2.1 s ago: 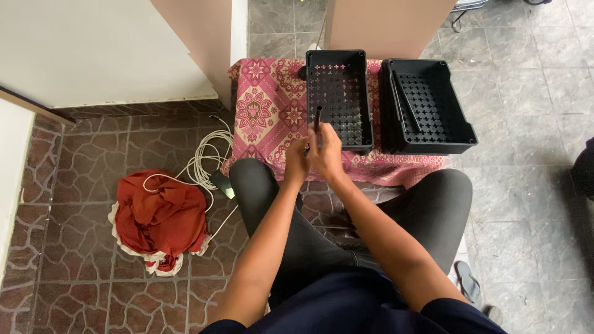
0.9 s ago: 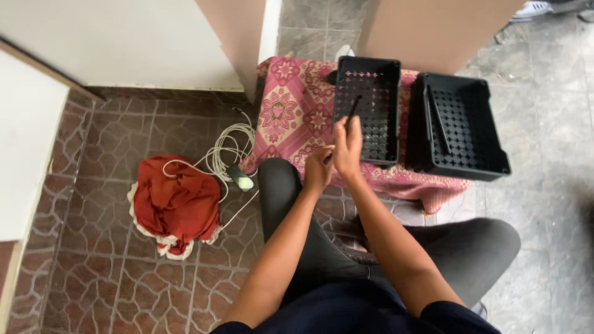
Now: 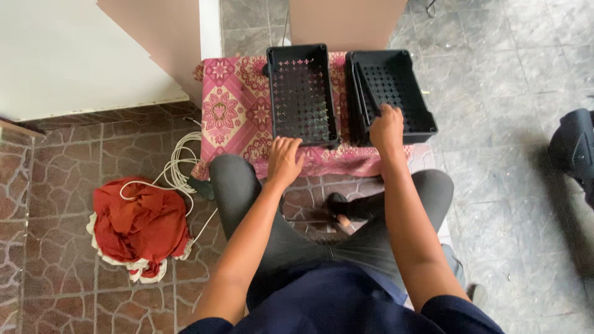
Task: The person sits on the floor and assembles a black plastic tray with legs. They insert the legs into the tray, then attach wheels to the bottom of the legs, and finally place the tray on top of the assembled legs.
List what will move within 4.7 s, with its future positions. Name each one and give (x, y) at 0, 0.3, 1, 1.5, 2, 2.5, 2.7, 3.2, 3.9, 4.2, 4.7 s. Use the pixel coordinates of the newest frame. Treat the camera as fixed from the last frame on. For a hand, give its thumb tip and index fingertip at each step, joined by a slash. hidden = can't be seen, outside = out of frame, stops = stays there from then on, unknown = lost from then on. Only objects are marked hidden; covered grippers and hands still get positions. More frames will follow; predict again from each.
black perforated plastic tray: (302, 96) (303, 95) (304, 103) (295, 105) (286, 105) (287, 101) (289, 100) (282, 100) (273, 95) (277, 87) (280, 91)
black leg rod: (369, 95) (377, 86) stops
black caster wheel: (334, 145) (334, 145) (336, 137) (338, 129) (322, 152) (319, 143) (319, 143) (314, 146) (306, 129) (307, 118) (304, 110)
black caster wheel: hidden hidden hidden (312, 71) (310, 69) (308, 62) (313, 60) (308, 62) (295, 50) (300, 42) (305, 43)
black caster wheel: (265, 70) (265, 70) (265, 70) hidden hidden hidden hidden (304, 96) (297, 102) stops
left hand: (303, 152)/(300, 140) (304, 152)/(300, 141) (307, 157)/(302, 153) (300, 149)/(291, 149) (283, 118)/(283, 119) (284, 113)/(283, 110) (284, 110)/(280, 107) (278, 108)/(274, 104) (270, 96)/(268, 100) (273, 81)/(269, 84) (275, 78)/(272, 80)
right hand: (380, 117)/(384, 103) (366, 117)/(371, 105) (323, 160)/(341, 138) (331, 139)/(352, 116) (314, 144)/(311, 145) (307, 151)/(309, 142) (306, 150)/(309, 143) (304, 161)/(305, 138) (293, 167)/(298, 142) (300, 152)/(299, 124) (297, 142)/(301, 129)

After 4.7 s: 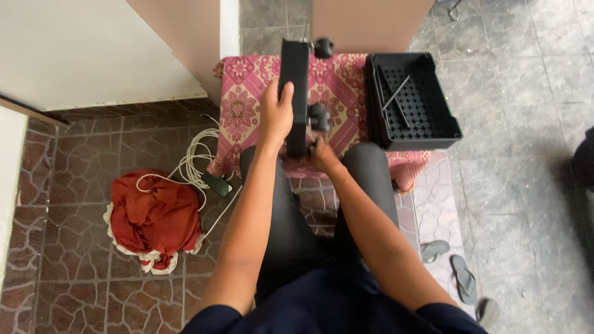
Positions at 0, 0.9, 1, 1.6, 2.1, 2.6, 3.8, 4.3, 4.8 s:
black perforated plastic tray: (294, 95) (298, 103) (296, 103) (297, 105) stops
black caster wheel: (318, 115) (328, 145) (324, 148) (328, 153) stops
black caster wheel: (323, 48) (326, 66) (324, 66) (325, 69) stops
left hand: (291, 82)/(288, 84) (294, 111)/(291, 108) (294, 112)/(293, 110) (295, 115)/(293, 111) (296, 116)/(295, 112) (297, 115)/(296, 112) (294, 117)/(294, 117) stops
right hand: (308, 145)/(312, 132) (315, 153)/(318, 141) (315, 157)/(318, 146) (315, 157)/(318, 151) (315, 157)/(319, 149) (316, 157)/(320, 151) (315, 160)/(320, 152) (314, 158)/(317, 152) (314, 160)/(320, 157)

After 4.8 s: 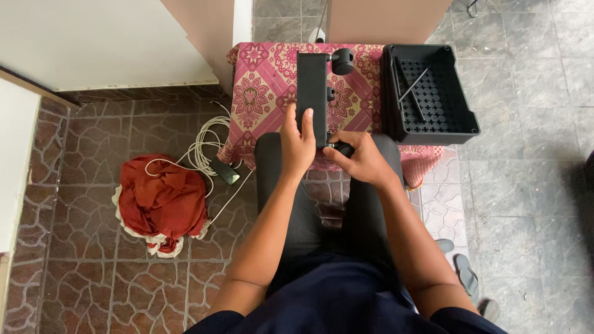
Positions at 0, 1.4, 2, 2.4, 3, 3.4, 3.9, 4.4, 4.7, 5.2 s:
black perforated plastic tray: (312, 98) (313, 91) (308, 89) (312, 85) (311, 86) (311, 87) (309, 86) (312, 89) (315, 99) (323, 141)
black leg rod: (413, 85) (413, 85) (413, 85) (422, 79) (430, 101) (429, 93) (428, 80) (439, 79) stops
black leg rod: (412, 92) (412, 92) (412, 92) (412, 92) (423, 77) (433, 82) stops
black caster wheel: (343, 148) (433, 74) stops
black caster wheel: (343, 61) (344, 58) (336, 54) (341, 51) (341, 52) (340, 53) (339, 52) (344, 54) (346, 62) (357, 115)
left hand: (311, 109)/(307, 107) (331, 117)/(313, 76) (327, 115)/(306, 77) (331, 112)/(311, 73) (330, 115)/(310, 78) (331, 113)/(309, 75) (329, 113)/(308, 76) (332, 116)/(312, 78) (334, 129)/(315, 90) (340, 132)/(335, 101)
right hand: (326, 152)/(332, 150) (393, 125)/(393, 117) (402, 100)/(408, 76) (403, 108)/(400, 102) (393, 107)/(403, 95) (386, 108)/(388, 113) (425, 112)/(429, 114) (385, 102)/(388, 95) (351, 83)/(369, 47) (344, 118)/(348, 105)

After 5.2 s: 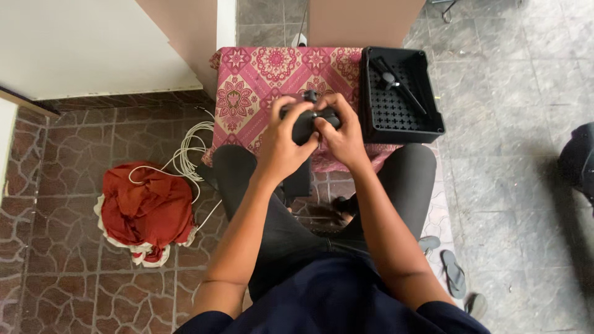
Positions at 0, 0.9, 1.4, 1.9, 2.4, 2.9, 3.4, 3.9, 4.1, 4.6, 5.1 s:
black caster wheel: (329, 118) (328, 140) (327, 140) (327, 143) (325, 141) (325, 140) (324, 141) stops
black caster wheel: (310, 96) (307, 110) (308, 79) (310, 77) (313, 84) (312, 82) (312, 83) stops
left hand: (313, 134)/(306, 105) (316, 146)/(308, 128) (315, 143)/(309, 126) (313, 148)/(310, 130) (312, 147)/(308, 129) (313, 149)/(308, 131) stops
right hand: (317, 121)/(320, 109) (314, 142)/(315, 137) (313, 142)/(314, 137) (314, 146)/(314, 143) (311, 144)/(313, 143) (312, 145)/(312, 144) (311, 145)/(313, 143) (315, 147)/(316, 147) stops

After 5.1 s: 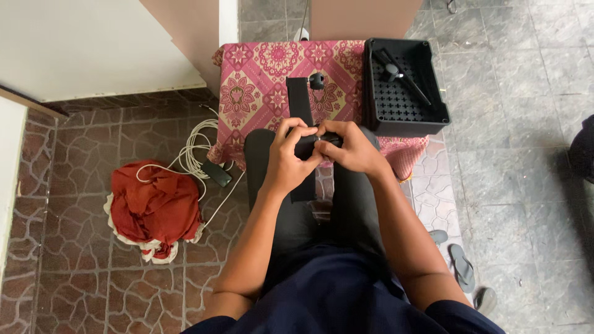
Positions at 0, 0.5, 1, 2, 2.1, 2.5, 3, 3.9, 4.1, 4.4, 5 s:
black caster wheel: (330, 140) (330, 141) (331, 141) (331, 140) (331, 142) (332, 141) (371, 119) (380, 77) stops
left hand: (319, 148)/(312, 130) (320, 148)/(313, 130) (321, 150)/(314, 131) (319, 147)/(314, 130) (320, 148)/(314, 131) (320, 147)/(314, 130) (320, 140)/(314, 129) (318, 162)/(292, 133) (301, 117)/(293, 115) (308, 121)/(300, 113) (303, 127)/(299, 131)
right hand: (318, 146)/(320, 143) (317, 145)/(320, 143) (316, 147)/(318, 146) (314, 145)/(319, 147) (314, 145)/(319, 148) (312, 144)/(319, 146) (365, 116)/(367, 107) (313, 134)/(313, 123) (310, 141)/(311, 126) (312, 143)/(315, 126) (326, 126)/(329, 116)

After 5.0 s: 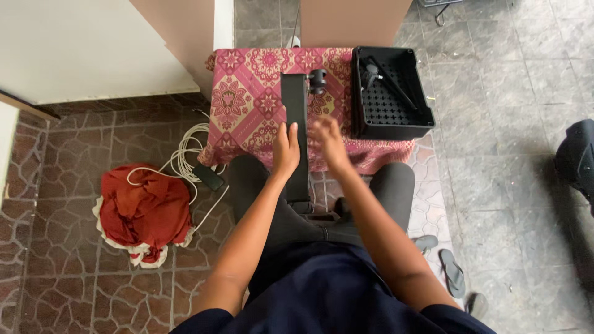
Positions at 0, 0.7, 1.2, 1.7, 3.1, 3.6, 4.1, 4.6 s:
black perforated plastic tray: (295, 135) (301, 117) (303, 100) (307, 106) (306, 105) (307, 107) (308, 111) (301, 93)
black caster wheel: (317, 79) (332, 89) (333, 93) (336, 104) (336, 104) (335, 109) (339, 110) (335, 121)
left hand: (295, 125)/(292, 129) (298, 117)/(297, 100) (300, 123)/(297, 111) (303, 125)/(301, 112) (303, 126)/(301, 115) (302, 131)/(302, 119) (301, 101)/(283, 80) (315, 111)/(295, 82)
right hand: (317, 124)/(320, 115) (332, 97)/(337, 83) (336, 95)/(340, 90) (339, 99)/(340, 95) (337, 98)/(336, 96) (336, 103)/(336, 102) (337, 103)/(334, 101) (329, 123)/(332, 117)

